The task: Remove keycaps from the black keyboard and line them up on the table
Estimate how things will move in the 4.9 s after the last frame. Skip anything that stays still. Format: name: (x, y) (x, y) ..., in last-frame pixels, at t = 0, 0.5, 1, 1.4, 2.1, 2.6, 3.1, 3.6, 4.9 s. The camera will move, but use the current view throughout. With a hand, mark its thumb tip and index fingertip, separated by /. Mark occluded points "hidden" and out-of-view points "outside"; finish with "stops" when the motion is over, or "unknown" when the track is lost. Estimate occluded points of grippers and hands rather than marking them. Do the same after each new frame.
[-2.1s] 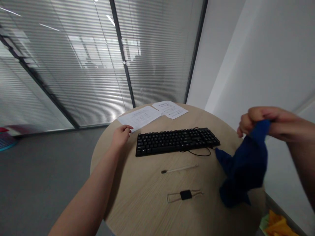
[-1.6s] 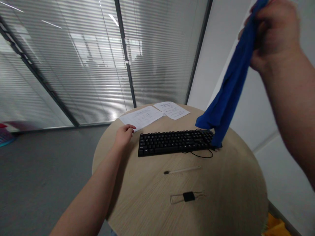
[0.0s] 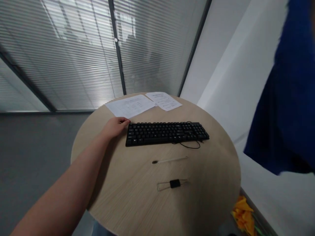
blue cloth: (195, 125) (212, 155) (198, 158) (183, 167) stops
black keyboard: (167, 133) (167, 133) (170, 132) (172, 132) (169, 139) (170, 141) stops
wire keycap puller with black grip: (175, 184) (175, 184) (175, 184) (175, 184) (175, 184) (175, 184) (175, 184) (173, 171) (134, 121)
left hand: (129, 122)/(130, 124) (129, 121)/(130, 123) (150, 131)/(149, 123) (150, 133)/(147, 122) (146, 140)/(147, 128) (144, 137)/(146, 130) (140, 126)/(140, 127) (128, 127)/(127, 131) (126, 133)/(124, 136)

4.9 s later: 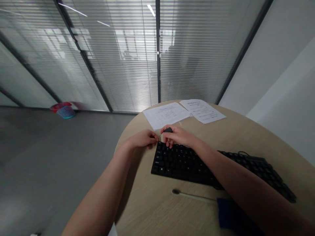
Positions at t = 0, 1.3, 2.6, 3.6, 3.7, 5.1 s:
wire keycap puller with black grip: (168, 131) (164, 133) (167, 133) (164, 134) (169, 125) (209, 98)
black keycap: hidden hidden (160, 141) (158, 132) (157, 127) (173, 121)
left hand: (159, 142)/(157, 145) (158, 146)/(155, 148) (158, 146)/(156, 148) (159, 131)/(159, 133) (158, 127)/(158, 128) (175, 124)/(174, 122)
right hand: (162, 134)/(162, 133) (160, 138)/(160, 140) (162, 136)/(162, 138) (162, 135)/(161, 134) (167, 127)/(166, 126) (204, 100)/(203, 101)

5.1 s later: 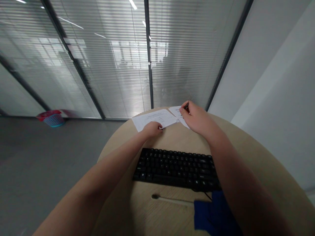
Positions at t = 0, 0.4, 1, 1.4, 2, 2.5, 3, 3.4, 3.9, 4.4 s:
blue cloth: (216, 215) (216, 215) (225, 207) outside outside (187, 233) stops
wire keycap puller with black grip: (186, 107) (206, 92) hidden hidden outside (162, 138) (158, 136) (160, 141) stops
left hand: (162, 131)/(162, 128) (168, 137)/(168, 136) (172, 201)/(170, 197) (173, 197)/(168, 197) (156, 141)/(157, 140) (146, 132)/(147, 135) (147, 134)/(146, 139) (150, 139)/(150, 144) (151, 149)/(151, 152) (151, 151)/(152, 152)
right hand: (181, 109)/(182, 110) (198, 97)/(196, 100) outside/(236, 209) outside outside (158, 129)/(152, 137) (155, 137)/(155, 138) (158, 140)/(158, 143) stops

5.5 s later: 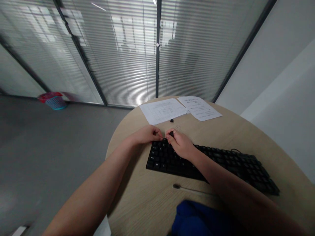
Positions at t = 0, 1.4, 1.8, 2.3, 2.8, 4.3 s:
black keycap: (163, 140) (165, 131) (165, 131) (166, 129) (166, 132) (174, 121)
left hand: (162, 140)/(161, 141) (165, 133)/(164, 136) (166, 131)/(163, 134) (166, 131)/(163, 134) (167, 132)/(166, 135) (159, 130)/(161, 130)
right hand: (167, 136)/(166, 137) (169, 136)/(166, 135) (172, 134)/(167, 133) (177, 129)/(170, 128) (168, 134)/(165, 131) (176, 122)/(175, 120)

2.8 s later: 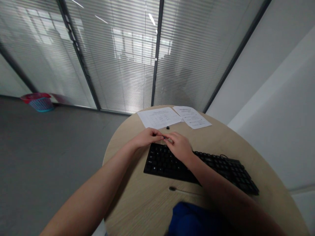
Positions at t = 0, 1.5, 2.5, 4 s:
wire keycap puller with black grip: hidden hidden (186, 125) (173, 138)
black keycap: (164, 137) (171, 128) stops
left hand: (165, 138)/(164, 141) (157, 136)/(158, 137) (157, 137)/(158, 138) (161, 146)/(161, 147)
right hand: (166, 140)/(163, 137) (172, 130)/(171, 127) (186, 115)/(179, 123) (171, 136)/(171, 140)

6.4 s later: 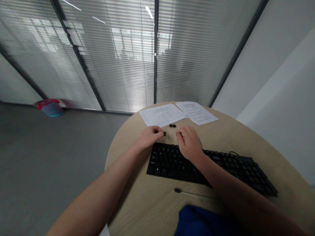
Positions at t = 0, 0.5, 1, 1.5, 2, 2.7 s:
black keycap: (164, 134) (169, 137) (181, 126) (178, 126) stops
left hand: (163, 134)/(162, 136) (168, 138)/(167, 140) (164, 133)/(165, 135) (161, 135)/(163, 134) stops
right hand: (179, 134)/(177, 137) (171, 140)/(169, 137) (181, 128)/(180, 126) (178, 127)/(178, 125) (174, 127)/(174, 124) (179, 129)/(178, 126)

